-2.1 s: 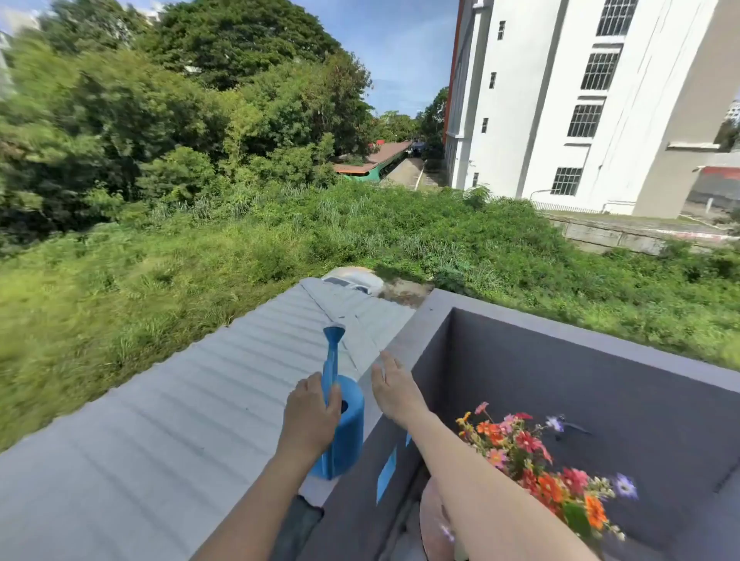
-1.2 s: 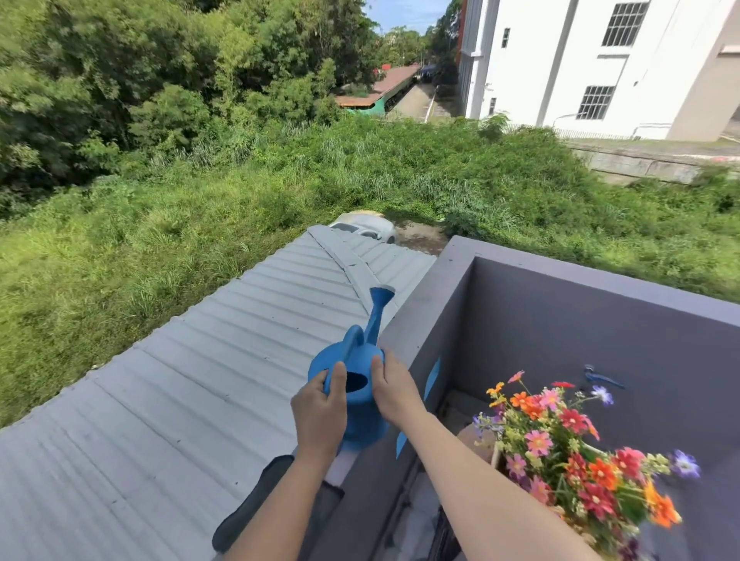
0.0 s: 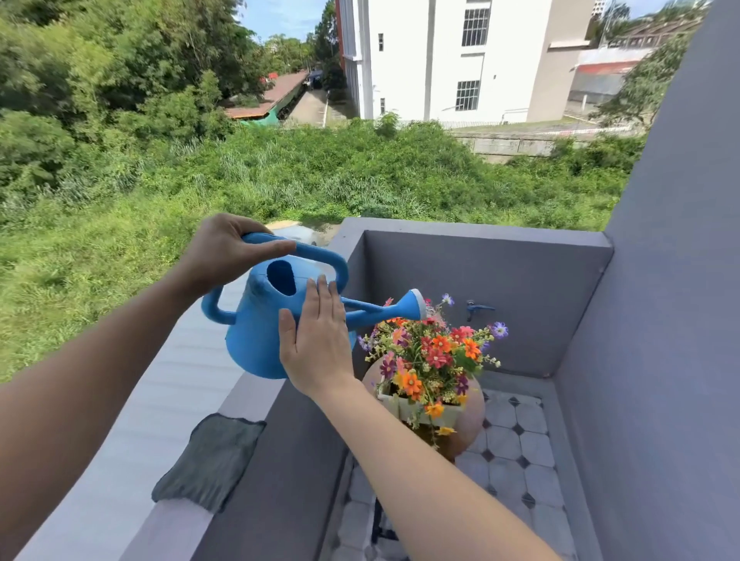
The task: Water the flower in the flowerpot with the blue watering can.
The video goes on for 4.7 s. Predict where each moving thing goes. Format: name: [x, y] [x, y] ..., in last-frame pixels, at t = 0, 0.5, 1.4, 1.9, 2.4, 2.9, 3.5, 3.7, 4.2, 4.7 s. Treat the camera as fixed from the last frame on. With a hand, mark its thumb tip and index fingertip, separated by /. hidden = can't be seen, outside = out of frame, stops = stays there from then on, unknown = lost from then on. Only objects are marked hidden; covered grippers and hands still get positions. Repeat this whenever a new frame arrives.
blue watering can: [273, 319] [243, 323] [242, 302] [260, 308] [262, 293] [265, 299] [248, 300] [259, 299] [242, 303] [260, 329]
left hand: [294, 245]/[281, 254] [285, 250]/[277, 246] [303, 234]/[295, 231] [336, 239]/[327, 237] [341, 222]/[329, 217] [353, 226]/[339, 224] [333, 218]/[318, 217] [344, 219]/[330, 218] [327, 226]/[313, 224] [351, 252]/[336, 250]
right hand: [284, 310]/[311, 278] [259, 311]/[290, 283] [262, 295]/[296, 268] [281, 302]/[316, 271] [296, 282]/[320, 257] [300, 286]/[323, 262] [288, 279]/[306, 257] [298, 279]/[321, 256] [277, 287]/[306, 262] [297, 311]/[324, 281]

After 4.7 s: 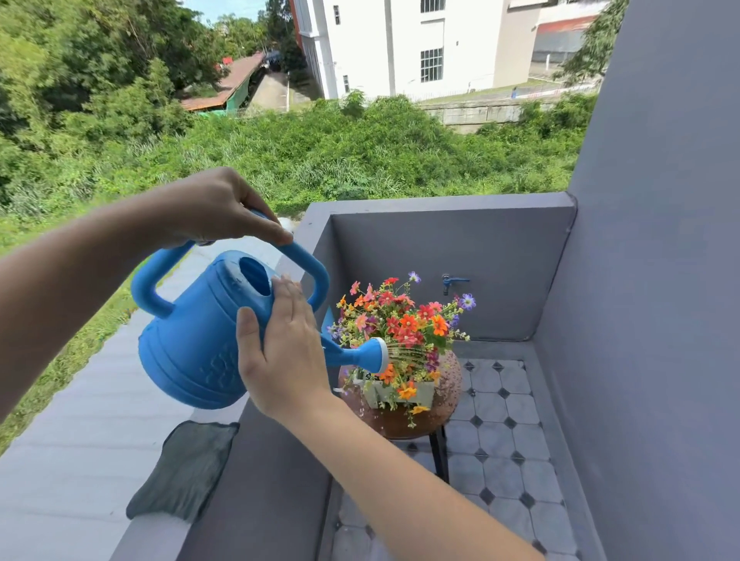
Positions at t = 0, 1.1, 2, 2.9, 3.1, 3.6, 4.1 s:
blue watering can: [208, 331] [205, 293] [219, 276] [179, 299] [208, 304] [230, 314] [214, 322]
left hand: [296, 240]/[282, 239] [301, 221]/[280, 217] [295, 191]/[284, 198] [256, 212]/[245, 215] [241, 219]/[240, 219] [199, 242]/[204, 242] [183, 285]/[181, 292]
right hand: [246, 308]/[275, 273] [238, 273]/[272, 250] [248, 261]/[284, 228] [208, 282]/[246, 246] [219, 285]/[252, 240] [238, 279]/[258, 244] [233, 292]/[251, 270]

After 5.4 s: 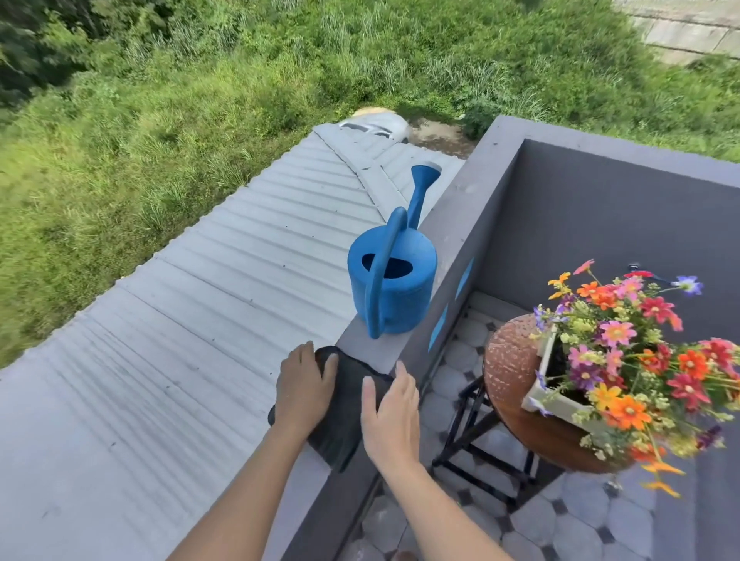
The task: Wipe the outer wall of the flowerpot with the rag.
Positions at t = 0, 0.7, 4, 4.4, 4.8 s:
dark gray and yellow rag: [343, 405] [416, 393] [678, 324] [683, 331] [660, 347]
pale square flowerpot with colorful flowers: [613, 372] [613, 372] [634, 302] [629, 299] [628, 301]
left hand: [331, 355]/[315, 352] [401, 347]/[391, 347] [642, 346]/[655, 333] [653, 351]/[675, 344] [621, 369]/[650, 366]
right hand: [369, 378]/[399, 361] [438, 372]/[448, 368] [697, 329]/[710, 332] [685, 320]/[691, 325] [691, 320]/[694, 325]

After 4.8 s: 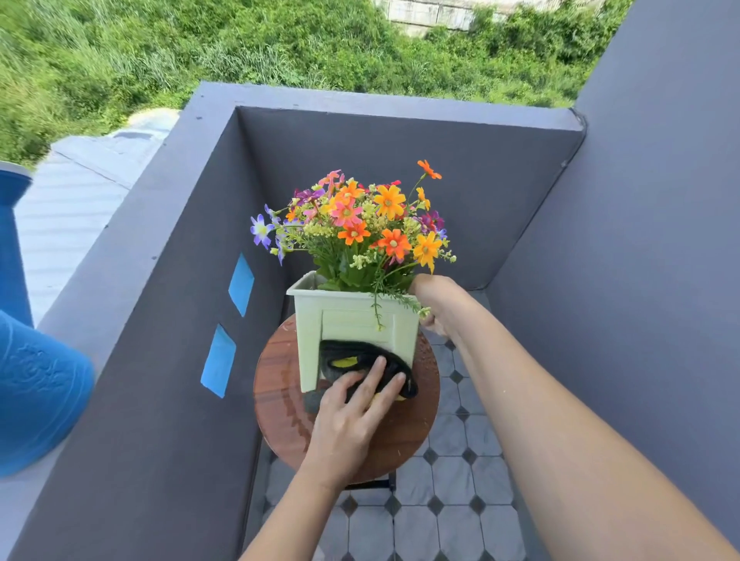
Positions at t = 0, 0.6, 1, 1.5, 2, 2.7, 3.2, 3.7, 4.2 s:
dark gray and yellow rag: [358, 365] [305, 332] [303, 346] [302, 340] [305, 331] [281, 343] [299, 347] [323, 355] [304, 342]
pale square flowerpot with colorful flowers: [356, 289] [362, 293] [360, 297] [364, 299] [380, 307] [351, 314] [365, 311] [389, 320] [387, 318]
left hand: [359, 385]/[389, 364] [302, 339]/[294, 303] [286, 322]/[290, 299] [292, 314]/[290, 294] [306, 295]/[299, 289] [277, 304]/[274, 298] [288, 309]/[272, 298] [311, 342]/[277, 314] [317, 356]/[300, 318]
right hand: [416, 289]/[418, 295] [418, 294]/[419, 291] [417, 297]/[410, 290] [417, 296]/[407, 299] [439, 310]/[425, 310] [415, 333]/[401, 314] [419, 322]/[440, 317] [409, 359]/[440, 341] [423, 356]/[440, 348]

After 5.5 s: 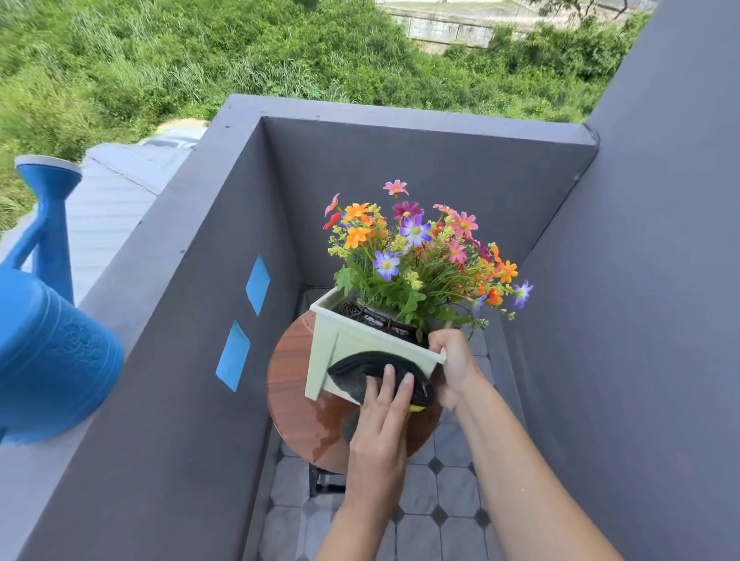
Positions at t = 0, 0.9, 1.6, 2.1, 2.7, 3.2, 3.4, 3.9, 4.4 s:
dark gray and yellow rag: [372, 377] [323, 338] [363, 350] [340, 331] [320, 337] [310, 342] [309, 357] [299, 334] [299, 328]
pale square flowerpot with colorful flowers: [395, 315] [394, 316] [393, 311] [394, 314] [406, 307] [388, 314] [382, 324] [373, 337] [369, 333]
left hand: [391, 406]/[407, 368] [303, 323]/[300, 292] [385, 381]/[403, 347] [346, 374]/[369, 325] [310, 312]/[318, 281] [296, 308]/[301, 292] [310, 310]/[307, 302] [312, 336]/[306, 318] [311, 333]/[306, 321]
right hand: [427, 361]/[445, 352] [423, 357]/[434, 352] [404, 332]/[400, 341] [409, 332]/[398, 340] [434, 327]/[416, 329] [427, 316]/[412, 316] [418, 324]/[404, 328] [407, 322]/[397, 329] [366, 350]/[441, 368]

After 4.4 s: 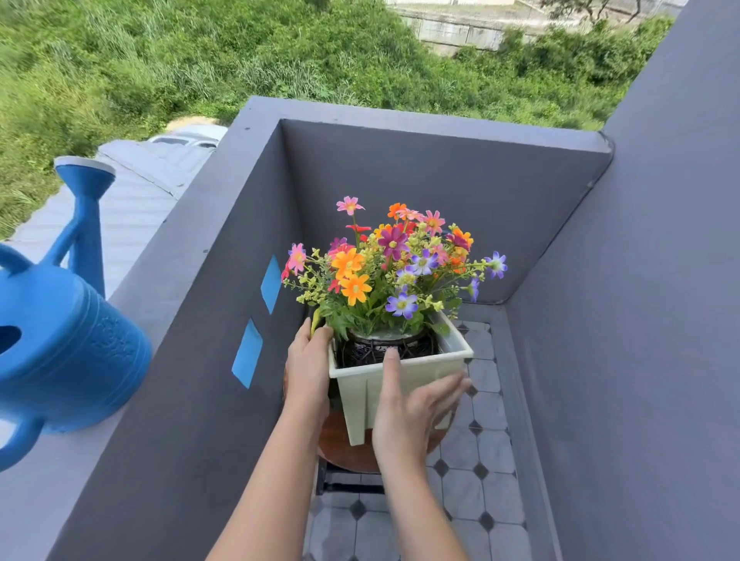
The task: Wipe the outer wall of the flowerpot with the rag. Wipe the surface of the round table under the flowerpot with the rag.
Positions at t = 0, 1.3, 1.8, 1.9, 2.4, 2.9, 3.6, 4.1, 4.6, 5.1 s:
dark gray and yellow rag: [319, 324] [322, 339] [325, 331] [359, 347] [359, 338] [356, 418] [392, 429] [418, 345] [363, 321] [308, 360]
pale square flowerpot with colorful flowers: [388, 331] [399, 299] [407, 282] [415, 267] [446, 265] [483, 251] [488, 234] [498, 225] [489, 225] [477, 229]
left hand: [331, 329]/[325, 317] [326, 348]/[306, 323] [356, 347]/[332, 314] [382, 364]/[365, 326] [337, 331]/[338, 301] [403, 450]/[401, 404] [403, 457]/[421, 435] [446, 351]/[442, 323] [386, 314]/[368, 294] [332, 348]/[305, 332]
right hand: [388, 346]/[459, 367] [437, 355]/[450, 340] [444, 332]/[460, 319] [450, 328]/[471, 309] [480, 319]/[513, 306] [513, 306]/[531, 281] [508, 283]/[528, 260] [516, 274]/[557, 254] [506, 277]/[545, 255] [498, 280]/[534, 253]

